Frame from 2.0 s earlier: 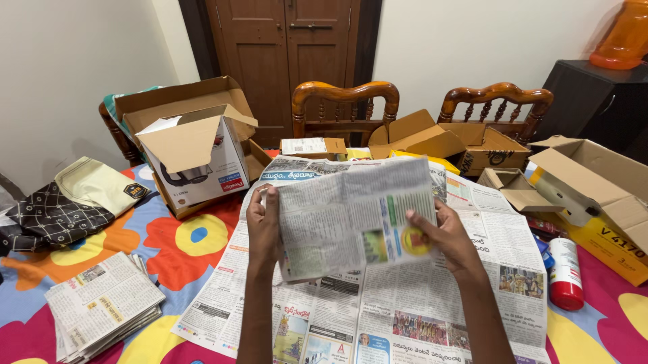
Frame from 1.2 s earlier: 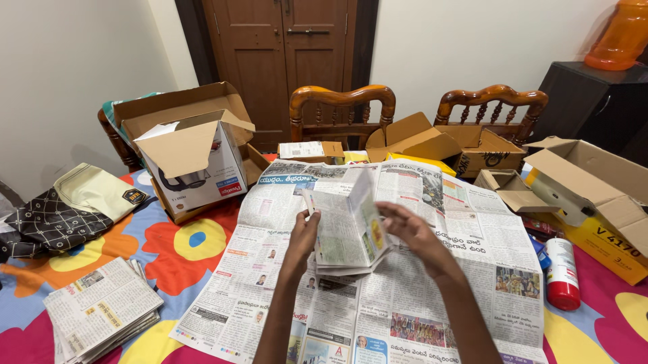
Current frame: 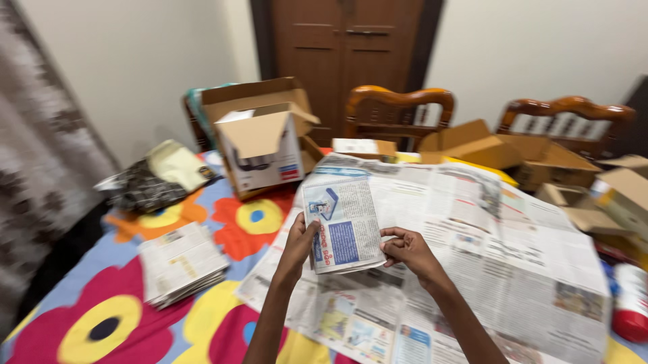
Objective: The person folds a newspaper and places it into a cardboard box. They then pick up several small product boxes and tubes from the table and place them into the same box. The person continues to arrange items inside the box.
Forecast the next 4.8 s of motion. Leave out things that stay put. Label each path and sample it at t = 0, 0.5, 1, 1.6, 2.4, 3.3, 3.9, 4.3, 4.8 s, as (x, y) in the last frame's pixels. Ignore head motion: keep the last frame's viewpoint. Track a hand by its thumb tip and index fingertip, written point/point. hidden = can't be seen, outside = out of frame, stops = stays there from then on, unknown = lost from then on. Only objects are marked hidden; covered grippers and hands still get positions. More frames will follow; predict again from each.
newspaper with blue advert: (342, 225) (209, 246) (191, 253) (169, 267) stops
large newspaper with blue masthead: (420, 268) (420, 268) (420, 268) (420, 268) (415, 271) (425, 266) (448, 264) (420, 265) (362, 242)
left hand: (318, 220)/(321, 215) (205, 265)/(188, 246) (188, 270)/(161, 258) (232, 259)/(216, 239) (398, 247)/(397, 224) (428, 260)/(423, 228) (449, 269)/(444, 243) (403, 233)/(409, 222) (277, 203)/(295, 202)
right hand: (381, 245)/(378, 236) (265, 256)/(260, 243) (241, 260)/(240, 250) (275, 242)/(275, 224) (542, 261)/(556, 244) (610, 300)/(598, 295) (613, 208)/(592, 197) (477, 179)/(468, 176) (321, 203)/(327, 203)

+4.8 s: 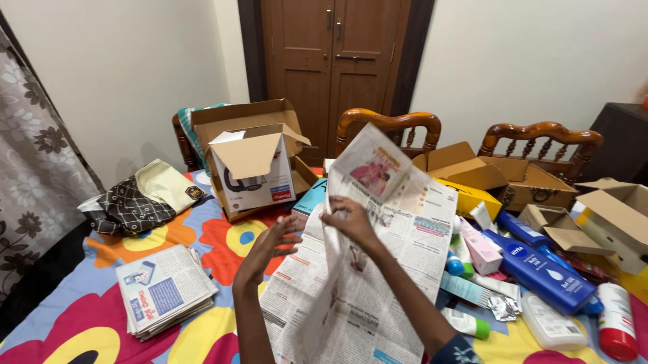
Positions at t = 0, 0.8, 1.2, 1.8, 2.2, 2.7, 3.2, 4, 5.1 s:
large newspaper with blue masthead: (364, 258) (354, 271) (354, 271) (361, 275) (365, 266) (393, 264) (395, 263) (378, 257) (388, 246)
left hand: (279, 218)/(295, 218) (259, 259)/(261, 264) (265, 265)/(258, 258) (279, 282)/(281, 267) (297, 246)/(278, 215) (288, 246)/(277, 254) (296, 277)/(291, 275) (278, 260)/(263, 236) (316, 229)/(305, 213)
right hand: (322, 218)/(327, 218) (321, 231)/(323, 227) (421, 221)/(428, 209) (460, 223)/(454, 226) (462, 233)/(464, 227) (498, 234)/(508, 227) (501, 237)/(507, 230) (510, 239)/(511, 236) (518, 219)/(515, 212)

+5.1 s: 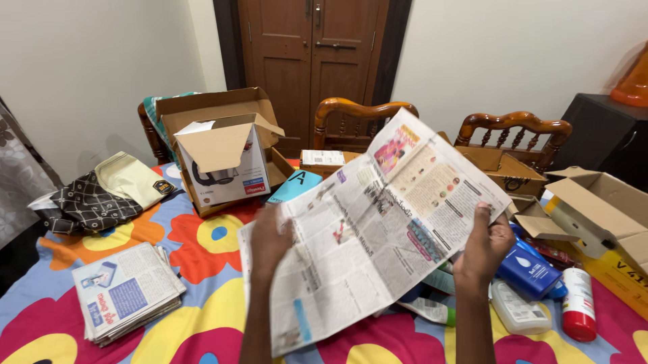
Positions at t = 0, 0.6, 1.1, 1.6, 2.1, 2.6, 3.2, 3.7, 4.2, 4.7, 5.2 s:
large newspaper with blue masthead: (359, 235) (342, 251) (380, 239) (373, 238) (323, 243) (326, 252) (331, 249) (329, 256) (327, 258) (354, 219) (370, 189)
left hand: (289, 220)/(278, 204) (344, 204)/(322, 191) (365, 205)/(348, 189) (375, 201)/(360, 183) (259, 221)/(254, 222) (237, 227)/(258, 242) (281, 254)/(266, 230) (281, 257)/(276, 235) (281, 257)/(278, 239) (248, 227)/(261, 225) (273, 217)/(286, 228)
right hand: (483, 205)/(480, 198) (446, 223)/(450, 215) (486, 210)/(495, 200) (446, 214)/(445, 200) (361, 245)/(340, 212) (275, 307)/(266, 278) (297, 328)/(280, 290) (363, 244)/(378, 219) (372, 240)/(376, 228) (403, 223)/(402, 214) (393, 227)/(401, 213)

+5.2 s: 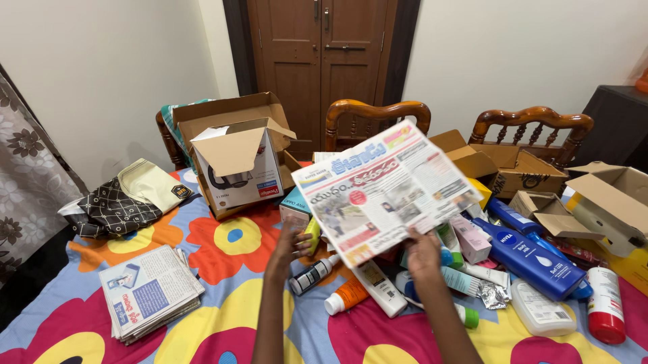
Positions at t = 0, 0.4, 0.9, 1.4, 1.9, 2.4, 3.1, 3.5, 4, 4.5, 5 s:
large newspaper with blue masthead: (385, 190) (355, 216) (336, 231) (326, 232) (328, 239) (345, 236) (394, 209) (381, 209) (337, 226) (333, 227) (231, 236)
left hand: (288, 220)/(300, 231) (307, 232)/(308, 224) (301, 229)/(309, 228) (290, 223)/(309, 223) (302, 230)/(305, 218) (317, 227)/(322, 210) (308, 212)/(322, 225) (341, 234)/(342, 219) (305, 209)/(325, 209) (316, 234)/(317, 213) (154, 262)/(155, 253)
right hand: (409, 228)/(417, 214) (383, 242)/(383, 237) (370, 234)/(374, 213) (337, 281)/(315, 248) (375, 232)/(394, 213) (373, 233)/(369, 229) (404, 225)/(408, 219) (396, 225)/(396, 220) (367, 253)/(354, 226) (358, 246)/(359, 223) (260, 251)/(259, 237)

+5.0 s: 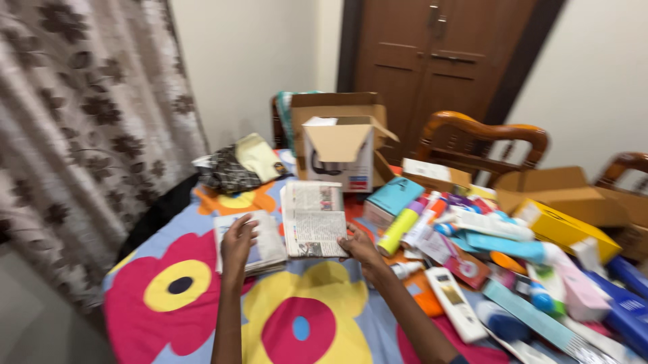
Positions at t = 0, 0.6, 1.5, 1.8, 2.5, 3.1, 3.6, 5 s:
large newspaper with blue masthead: (314, 218) (264, 237) (277, 234) (275, 240) (281, 236) (281, 237) (283, 234) (261, 249)
stack of folded newspapers: (258, 255) (256, 244) (271, 217) (269, 224) (277, 221) (278, 223) (282, 236) (261, 252)
left hand: (250, 224)/(251, 216) (240, 244)/(237, 251) (261, 237)/(242, 212) (267, 233)/(242, 210) (271, 231)/(253, 213) (275, 229)/(258, 217) (266, 241)/(263, 237) (404, 235)/(410, 213)
right hand: (337, 239)/(337, 226) (282, 247)/(290, 232) (293, 232)/(294, 215) (285, 236)/(292, 212) (284, 238)/(290, 225) (286, 237)/(291, 225) (291, 234)/(292, 234) (476, 243)/(480, 232)

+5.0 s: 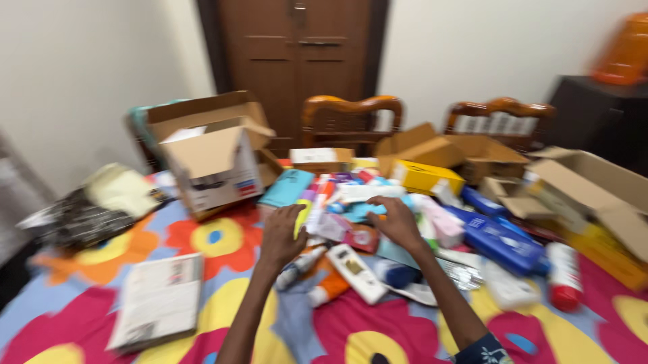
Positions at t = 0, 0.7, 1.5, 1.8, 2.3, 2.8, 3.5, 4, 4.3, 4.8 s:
yellow cardboard box marked V4170: (597, 207) (597, 207) (613, 198) (646, 166) (555, 155) (338, 136) (133, 191) (132, 201) (135, 212) (139, 209)
left hand: (304, 229)/(303, 206) (511, 238)/(523, 215) (575, 229)/(593, 212) (547, 190)/(599, 161) (498, 195)/(509, 157) (301, 159)/(301, 150) (66, 221)/(66, 212) (80, 223)/(73, 210) (81, 226)/(56, 203) (162, 295)/(145, 298)
right hand: (368, 215)/(370, 204) (601, 227)/(616, 208) (626, 226)/(642, 224) outside (636, 201)/(627, 190) (407, 177)/(406, 168) (178, 226)/(179, 218) (160, 223)/(158, 215) (161, 216)/(156, 205) (187, 277)/(199, 267)

